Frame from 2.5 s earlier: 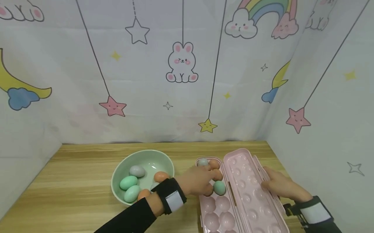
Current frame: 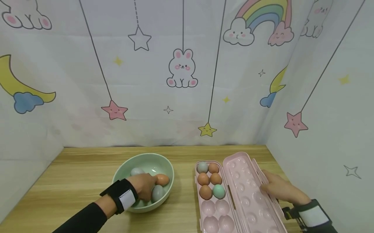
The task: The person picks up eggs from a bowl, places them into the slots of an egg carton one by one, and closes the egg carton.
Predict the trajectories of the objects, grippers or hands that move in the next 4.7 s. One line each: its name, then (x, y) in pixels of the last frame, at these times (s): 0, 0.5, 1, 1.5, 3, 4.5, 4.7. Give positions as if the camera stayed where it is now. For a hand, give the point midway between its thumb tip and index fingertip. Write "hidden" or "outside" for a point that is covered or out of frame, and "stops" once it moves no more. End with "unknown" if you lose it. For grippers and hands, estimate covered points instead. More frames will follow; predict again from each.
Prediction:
brown egg: (146, 196) (154, 171) (179, 183) (203, 195) (210, 209) stops
left hand: (146, 191) (153, 178) (177, 183) (196, 196) (207, 206) (160, 182) (160, 183)

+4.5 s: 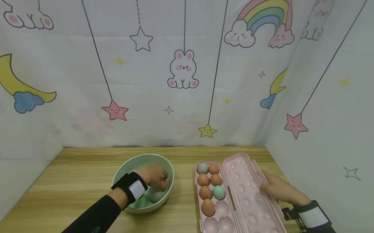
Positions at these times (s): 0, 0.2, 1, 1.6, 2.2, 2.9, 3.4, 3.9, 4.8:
brown egg: (162, 184) (164, 184) (162, 182) (163, 174) (182, 170) (220, 191) (224, 204) (225, 209) (223, 206)
left hand: (161, 182) (161, 184) (160, 182) (161, 177) (181, 172) (217, 191) (222, 203) (220, 208) unknown

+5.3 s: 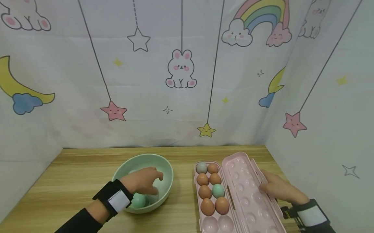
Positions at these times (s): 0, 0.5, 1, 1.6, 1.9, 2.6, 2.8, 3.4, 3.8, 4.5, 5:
gray egg: (152, 197) (152, 197) (157, 193) (159, 184) (173, 179) (211, 218) (211, 221) (212, 228) (212, 228) (209, 223) (209, 223)
left hand: (157, 186) (153, 192) (155, 193) (159, 186) (172, 181) (209, 216) (215, 232) (212, 228) (213, 225) (200, 200) (160, 176)

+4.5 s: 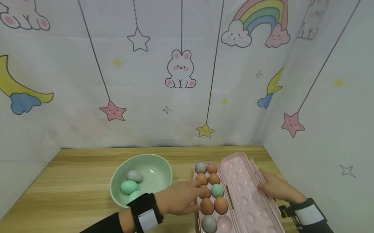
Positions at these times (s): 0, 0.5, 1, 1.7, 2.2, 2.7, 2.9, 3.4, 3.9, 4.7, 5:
gray egg: (134, 176) (134, 176) (134, 176) (147, 178) (149, 171) (179, 176) (203, 189) (223, 213) (222, 217) stops
left hand: (199, 200) (160, 176) (138, 177) (143, 179) (147, 172) (179, 177) (201, 190) (219, 213) (218, 214) (209, 205) (193, 186)

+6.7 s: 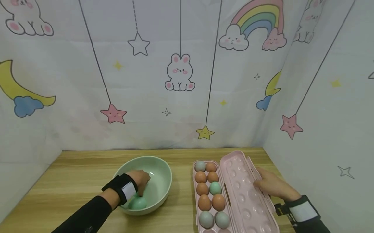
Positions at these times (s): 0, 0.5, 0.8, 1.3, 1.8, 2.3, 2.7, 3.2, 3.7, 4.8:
mint green egg: (143, 183) (152, 180) (163, 175) (195, 200) (207, 224) (207, 230) stops
mint green egg: (138, 203) (138, 203) (138, 203) (138, 203) (138, 203) (138, 203) (138, 203) (138, 203) (138, 203) (146, 187)
left hand: (139, 189) (149, 182) (162, 176) (195, 202) (208, 227) (205, 230) outside (206, 225) (151, 184) (145, 189)

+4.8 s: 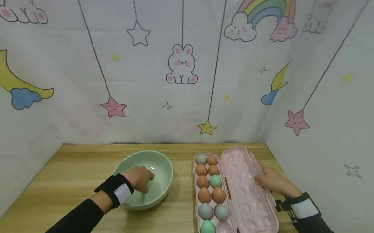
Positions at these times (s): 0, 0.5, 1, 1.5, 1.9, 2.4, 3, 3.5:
mint green egg: (146, 186) (172, 173) (203, 189) (226, 214) (229, 225) hidden hidden hidden
left hand: (146, 184) (172, 172) (199, 189) (219, 209) (227, 224) (228, 228) (230, 232) outside

